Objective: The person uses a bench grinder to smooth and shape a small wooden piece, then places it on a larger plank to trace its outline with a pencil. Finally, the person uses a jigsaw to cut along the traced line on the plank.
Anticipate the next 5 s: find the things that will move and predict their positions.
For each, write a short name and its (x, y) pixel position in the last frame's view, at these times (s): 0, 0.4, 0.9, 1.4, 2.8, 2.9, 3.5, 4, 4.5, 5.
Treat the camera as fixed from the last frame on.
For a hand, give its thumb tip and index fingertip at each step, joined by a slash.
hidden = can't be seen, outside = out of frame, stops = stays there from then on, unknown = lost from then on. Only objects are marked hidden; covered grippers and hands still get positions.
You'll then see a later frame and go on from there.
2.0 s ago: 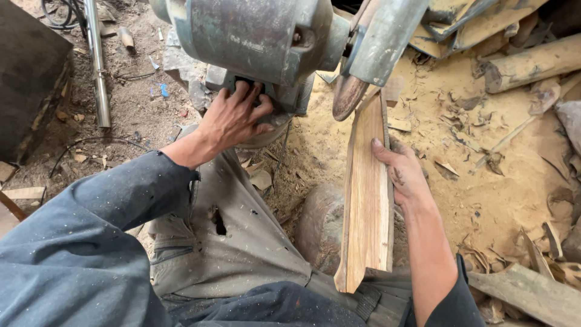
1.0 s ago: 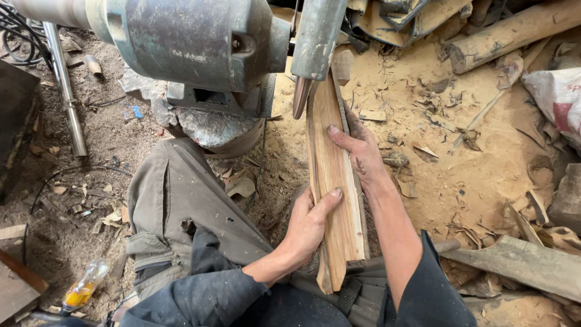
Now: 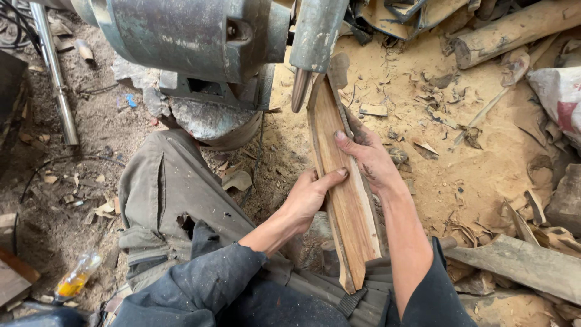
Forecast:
carved wooden sheath half: (344, 177) (342, 174) (343, 176) (343, 172) (341, 172) (342, 174) (338, 173) (329, 166) (323, 158) (332, 169)
left hand: (342, 171)/(345, 172) (341, 172)/(345, 173) (342, 172)/(347, 171) (341, 169)/(346, 167) (338, 168)/(345, 172) (339, 171)/(346, 173) (335, 170)/(343, 170) (329, 160)/(335, 166) (322, 148)/(328, 156) (329, 164)/(336, 168)
right hand: (337, 134)/(336, 112) (338, 133)/(334, 112) (334, 137)/(333, 113) (331, 136)/(330, 109) (327, 131)/(331, 103) (327, 136)/(330, 109) (324, 134)/(329, 103) (323, 124)/(326, 100) (321, 114)/(327, 88) (323, 127)/(328, 97)

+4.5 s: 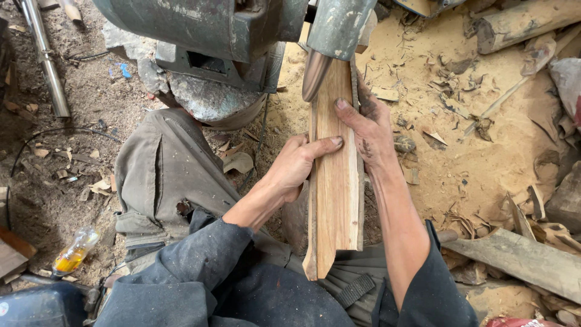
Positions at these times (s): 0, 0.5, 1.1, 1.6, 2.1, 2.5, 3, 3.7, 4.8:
carved wooden sheath half: (336, 152) (345, 163) (358, 183) (352, 179) (340, 166) (331, 153) (332, 142) (332, 121) (338, 156)
left hand: (337, 142)/(341, 149) (343, 159)/(349, 162) (355, 182)/(362, 180) (351, 177)/(356, 175) (339, 159)/(343, 164) (334, 146)/(338, 151) (332, 132)/(335, 139) (328, 150)/(329, 147) (341, 190)/(344, 177)
right hand: (339, 104)/(346, 72) (340, 119)/(346, 83) (345, 146)/(347, 115) (343, 138)/(344, 106) (337, 120)/(347, 83) (338, 106)/(347, 73) (339, 97)/(349, 67) (342, 77)/(358, 47) (338, 113)/(343, 85)

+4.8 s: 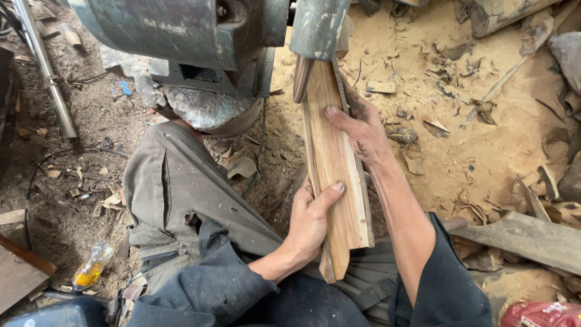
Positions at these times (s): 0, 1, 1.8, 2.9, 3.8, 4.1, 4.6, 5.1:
carved wooden sheath half: (334, 154) (365, 181) (382, 176) (355, 172) (360, 117) (353, 109) (331, 80) (332, 78)
left hand: (339, 187)/(342, 175) (397, 218)/(397, 210) (428, 210)/(428, 203) (376, 208)/(373, 195) (335, 213)/(336, 186) (330, 200)/(322, 172) (320, 155)/(318, 163) (318, 147)/(317, 153)
right hand: (329, 112)/(333, 85) (352, 161)/(351, 124) (371, 165)/(363, 133) (341, 138)/(340, 105) (367, 104)/(364, 90) (361, 94)/(372, 75) (335, 72)/(349, 43) (338, 61)/(347, 32)

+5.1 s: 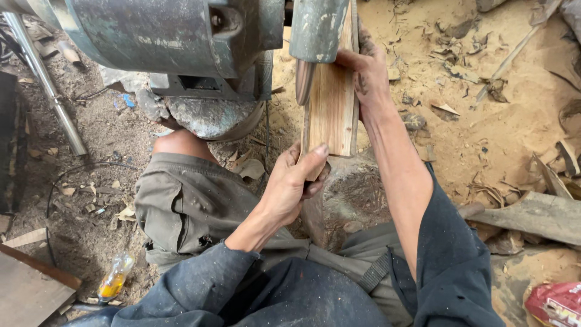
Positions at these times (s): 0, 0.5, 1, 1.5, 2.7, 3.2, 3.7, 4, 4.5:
carved wooden sheath half: (333, 73) (336, 88) (392, 122) (355, 119) (332, 127) (330, 133) (334, 152) (334, 169) (333, 153)
left hand: (324, 147)/(324, 152) (328, 182)/(329, 184) (389, 180)/(438, 230) (338, 218)/(340, 206) (300, 179)/(330, 208) (300, 192)/(331, 215) (302, 218)/(337, 243) (306, 232)/(339, 254) (300, 218)/(334, 240)
right hand: (338, 54)/(345, 21) (343, 63)/(360, 42) (367, 114)/(395, 84) (361, 92)/(358, 75) (334, 67)/(350, 37) (329, 77)/(351, 42) (330, 100)/(358, 59) (327, 118)/(354, 74) (325, 100)/(354, 57)

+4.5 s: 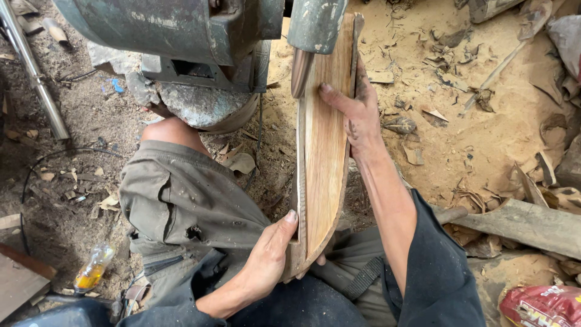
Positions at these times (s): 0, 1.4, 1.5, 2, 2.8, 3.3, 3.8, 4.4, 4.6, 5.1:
carved wooden sheath half: (325, 147) (325, 138) (357, 121) (399, 96) (395, 101) (465, 168) hidden hidden hidden hidden
left hand: (290, 210)/(321, 234) (281, 183)/(300, 208) (243, 150)/(241, 151) (230, 114)/(208, 78) (221, 115)/(195, 82) (231, 158)/(217, 165) unknown
right hand: (321, 93)/(351, 54) (330, 78)/(356, 41) (366, 60)/(390, 44) (421, 49)/(477, 16) (414, 53)/(454, 30) (457, 58)/(547, 5) unknown

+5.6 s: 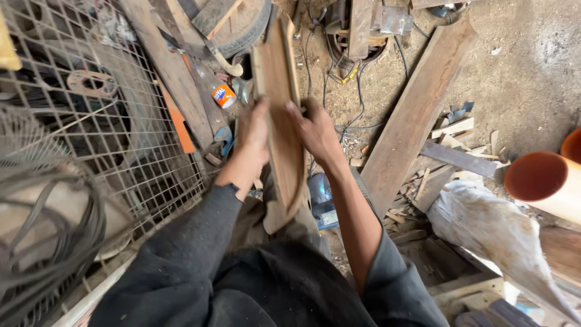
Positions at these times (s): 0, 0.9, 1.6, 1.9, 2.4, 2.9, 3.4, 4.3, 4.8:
carved wooden sheath half: (281, 123) outside outside outside outside outside outside outside outside
left hand: (265, 101)/(265, 96) outside outside outside outside outside outside outside outside
right hand: (288, 105)/(298, 114) outside outside outside outside outside outside outside outside

